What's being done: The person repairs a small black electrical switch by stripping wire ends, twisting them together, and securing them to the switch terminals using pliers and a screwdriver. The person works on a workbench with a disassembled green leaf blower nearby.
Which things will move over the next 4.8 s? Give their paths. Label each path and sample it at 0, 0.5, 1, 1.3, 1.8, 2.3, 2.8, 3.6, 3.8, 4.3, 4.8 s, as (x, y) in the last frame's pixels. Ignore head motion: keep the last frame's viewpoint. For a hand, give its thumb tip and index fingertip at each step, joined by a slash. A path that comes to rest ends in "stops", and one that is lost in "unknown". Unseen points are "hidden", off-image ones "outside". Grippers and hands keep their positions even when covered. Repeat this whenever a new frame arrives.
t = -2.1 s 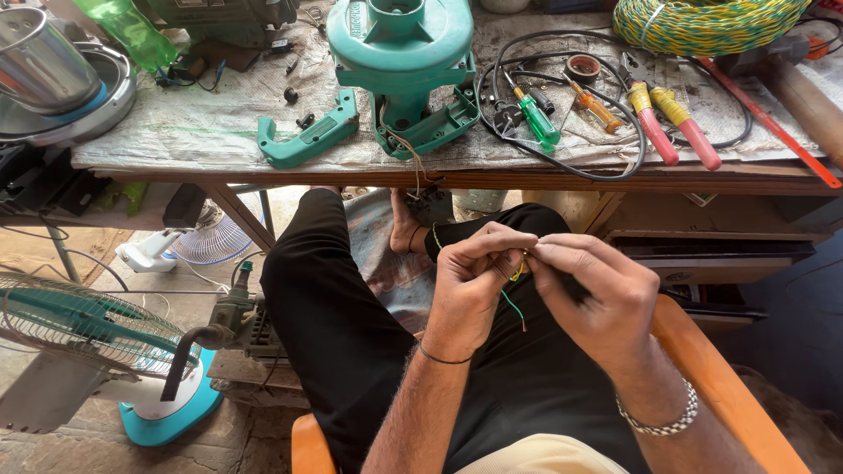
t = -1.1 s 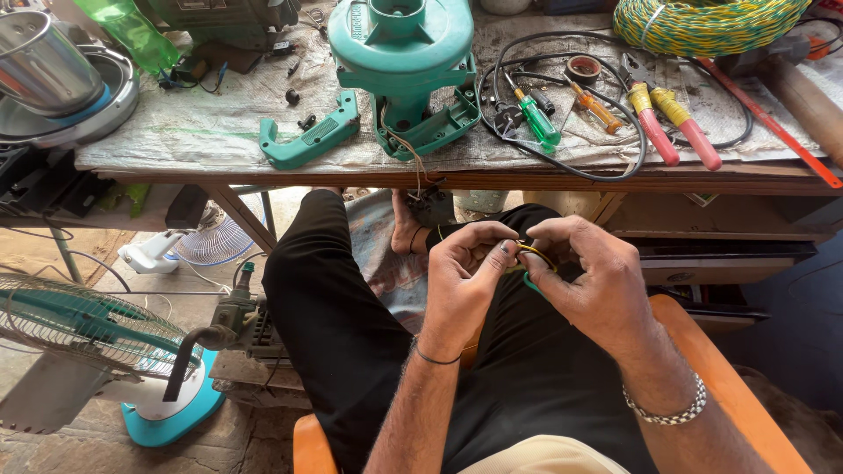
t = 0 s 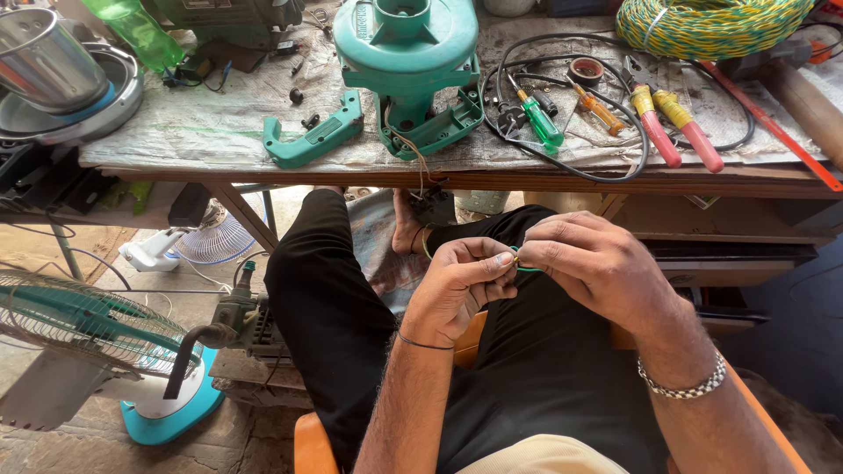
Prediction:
short green and yellow wire: (519, 263) (522, 276) (512, 284) (532, 286) (529, 266) (529, 252) (516, 252) (513, 280) (512, 276) (509, 252) (512, 275)
left hand: (505, 253)/(510, 255) (511, 253)/(514, 251) (521, 254)/(521, 245) (526, 259)/(524, 253) (511, 250)/(515, 246) (501, 240)/(507, 243) (502, 244)/(513, 246) (515, 252)/(517, 244) (514, 252)/(518, 248) (509, 240)/(513, 239) (509, 236)/(514, 227)
right hand: (540, 268)/(523, 250) (534, 272)/(524, 250) (533, 251)/(522, 250) (539, 248)/(532, 254) (532, 255)/(527, 245) (523, 250)/(521, 237) (521, 260)/(522, 244) (524, 249)/(513, 252) (531, 248)/(519, 253) (516, 248)/(521, 233) (529, 231)/(512, 235)

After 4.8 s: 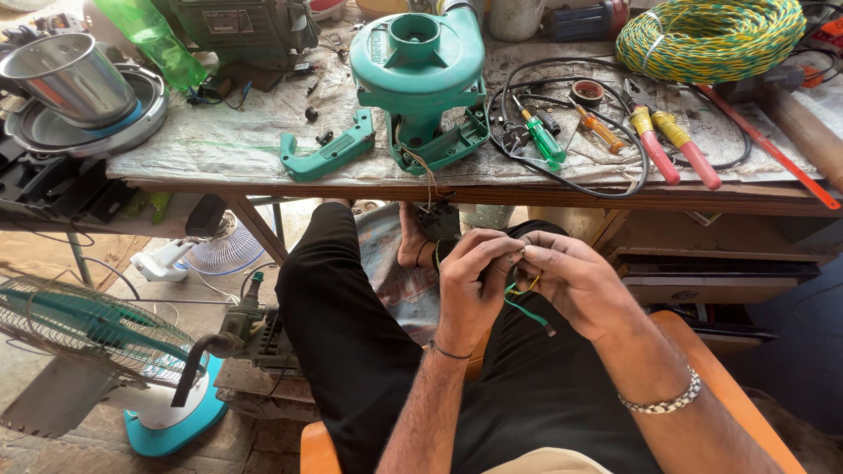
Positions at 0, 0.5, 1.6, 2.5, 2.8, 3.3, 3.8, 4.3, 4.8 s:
short green and yellow wire: (516, 287) (493, 267) (487, 262) (468, 261) (463, 261) (465, 279) (462, 275) stops
pliers with red and yellow handles: (656, 124) (653, 125) (636, 120) (543, 251) (540, 248) (540, 263) (533, 264) (531, 265) (528, 270)
left hand: (514, 249)/(518, 240) (483, 244)/(488, 235) (470, 236)/(477, 231) (442, 238)/(444, 224) (446, 240)/(450, 227) (448, 250)/(452, 238) (440, 248)/(443, 240) stops
right hand: (533, 245)/(517, 248) (651, 117)/(668, 116) (674, 141)/(652, 136) (575, 285)/(559, 260) (568, 278)/(558, 258) (566, 300)/(553, 278) (552, 299)/(543, 279) (551, 297)/(543, 278) (543, 304)/(538, 284)

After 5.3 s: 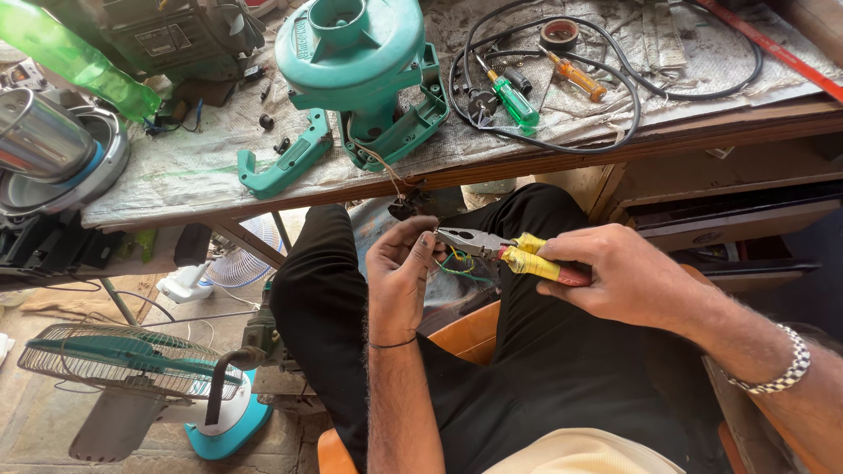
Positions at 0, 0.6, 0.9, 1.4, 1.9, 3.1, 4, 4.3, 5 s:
short green and yellow wire: (457, 261) (453, 260) (454, 269) (453, 262) (453, 259) (481, 234) (408, 259) (397, 246) (463, 206)
pliers with red and yellow handles: (522, 254) (518, 254) (520, 271) (517, 279) (663, 82) (663, 42) stops
small black electrical switch: (404, 207) (404, 207) (404, 207) (404, 207) (404, 207) (404, 207) (417, 208) (430, 221) (467, 189)
left hand: (430, 237)/(433, 224) (426, 236)/(430, 225) (429, 246)/(429, 237) (431, 230)/(431, 223) (418, 220)/(421, 210) (479, 237)/(481, 232) (390, 222)/(393, 217) (411, 219)/(409, 216) (460, 217)/(459, 211)
right hand: (542, 290)/(541, 264) (533, 291)/(538, 270) (544, 316)/(538, 301) (551, 295)/(519, 295) (665, 144)/(702, 127) (491, 237)/(486, 222) (435, 217)/(431, 191) (446, 207)/(443, 194) (484, 168)/(467, 161)

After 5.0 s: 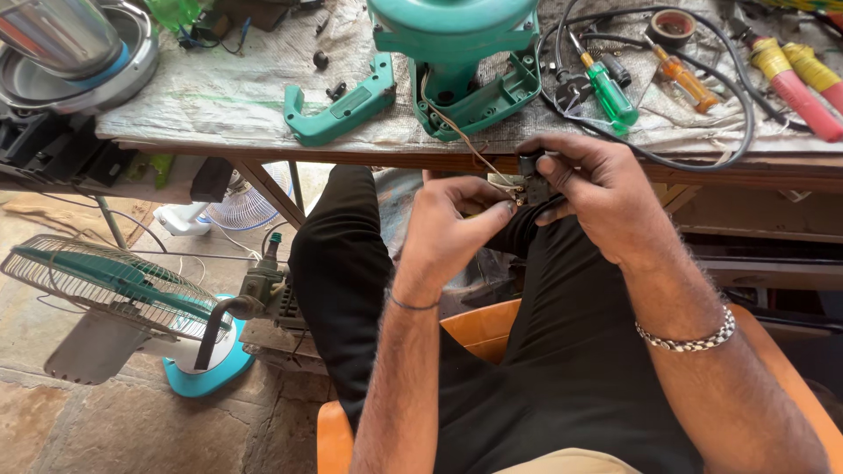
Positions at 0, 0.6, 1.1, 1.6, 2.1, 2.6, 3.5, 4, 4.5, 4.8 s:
short green and yellow wire: (511, 199) (513, 206) (519, 202) (523, 204) (514, 202) (481, 257) (501, 249) (500, 248) (505, 248) (510, 253)
orange screwdriver: (682, 78) (682, 78) (682, 78) (682, 78) (682, 78) (682, 78) (635, 172) (593, 195) (580, 194) (576, 198)
small black electrical switch: (529, 182) (525, 185) (528, 184) (531, 185) (523, 177) (526, 171) (528, 164) (529, 164) (525, 161) (521, 158)
left hand: (506, 210)/(504, 202) (504, 212)/(505, 206) (514, 207)/(513, 193) (519, 210)/(516, 199) (515, 205)/(515, 194) (512, 196)/(504, 177) (519, 191)/(516, 169) stops
right hand: (544, 163)/(526, 150) (531, 162)/(512, 148) (534, 159)/(514, 146) (532, 163)/(514, 148) (528, 200)/(515, 144) (530, 195)/(526, 130) (635, 183)/(665, 147) (585, 206)/(614, 163) (558, 200)/(600, 149) (555, 197)/(588, 152)

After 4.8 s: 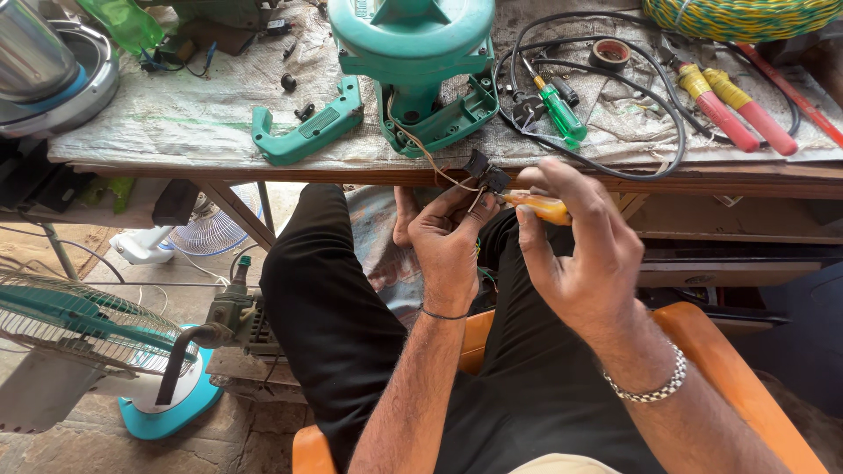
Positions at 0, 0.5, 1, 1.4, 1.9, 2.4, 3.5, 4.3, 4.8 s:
short green and yellow wire: (481, 263) (485, 254) (493, 247) (489, 245) (493, 258) hidden (482, 244) (481, 256) (480, 249)
orange screwdriver: (537, 207) (529, 184) (555, 180) (558, 186) (547, 177) (540, 166) (514, 165) (505, 171) (503, 170)
small black electrical switch: (486, 172) (485, 160) (489, 159) (486, 160) (487, 156) (484, 153) (476, 158) stops
left hand: (489, 200)/(482, 181) (488, 186)/(482, 174) (493, 183)/(492, 168) (492, 187)/(489, 170) (490, 178)/(486, 169) (489, 174)/(484, 169) (482, 185)/(474, 173) (482, 181)/(474, 169) (477, 178)/(475, 173)
right hand: (518, 207)/(544, 164) (521, 183)/(536, 148) (545, 180)/(574, 141) (547, 184)/(581, 153) (535, 178)/(554, 152) (556, 187)/(553, 164) (539, 178)/(543, 160) (545, 167)/(542, 171) (542, 170)/(552, 181)

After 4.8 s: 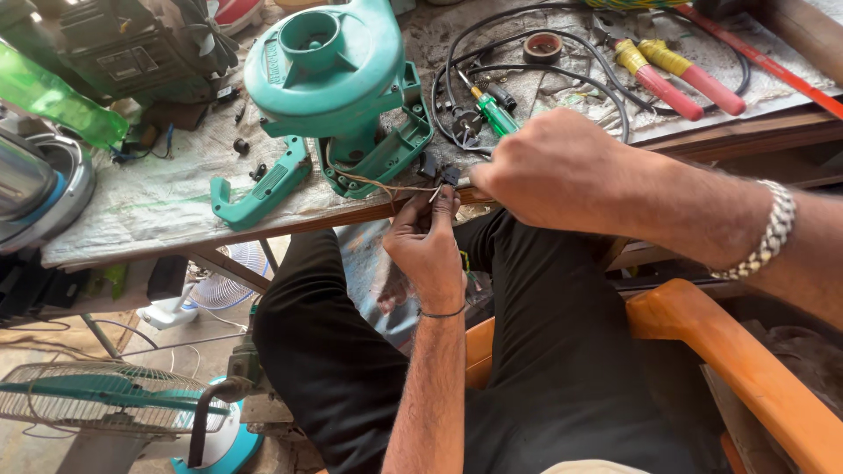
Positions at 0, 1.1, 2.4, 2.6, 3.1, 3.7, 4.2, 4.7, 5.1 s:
short green and yellow wire: (465, 261) (460, 245) (488, 243) (485, 237) stops
orange screwdriver: (468, 180) hidden (502, 188) (504, 184) (500, 191) (505, 186) (496, 181) (486, 186) (486, 187)
left hand: (447, 192)/(445, 187) (449, 198)/(442, 183) (447, 196)/(445, 198) (451, 206)/(439, 179) (443, 200)/(460, 190) (462, 209)/(454, 186) (453, 212)/(443, 184) stops
right hand: (505, 173)/(518, 181) (511, 187)/(520, 184) (488, 204)/(490, 200) (486, 201)/(481, 198) (479, 210)/(472, 204) (484, 204)/(477, 196) (471, 196)/(478, 182) (468, 191)/(472, 171) (466, 196)/(470, 180)

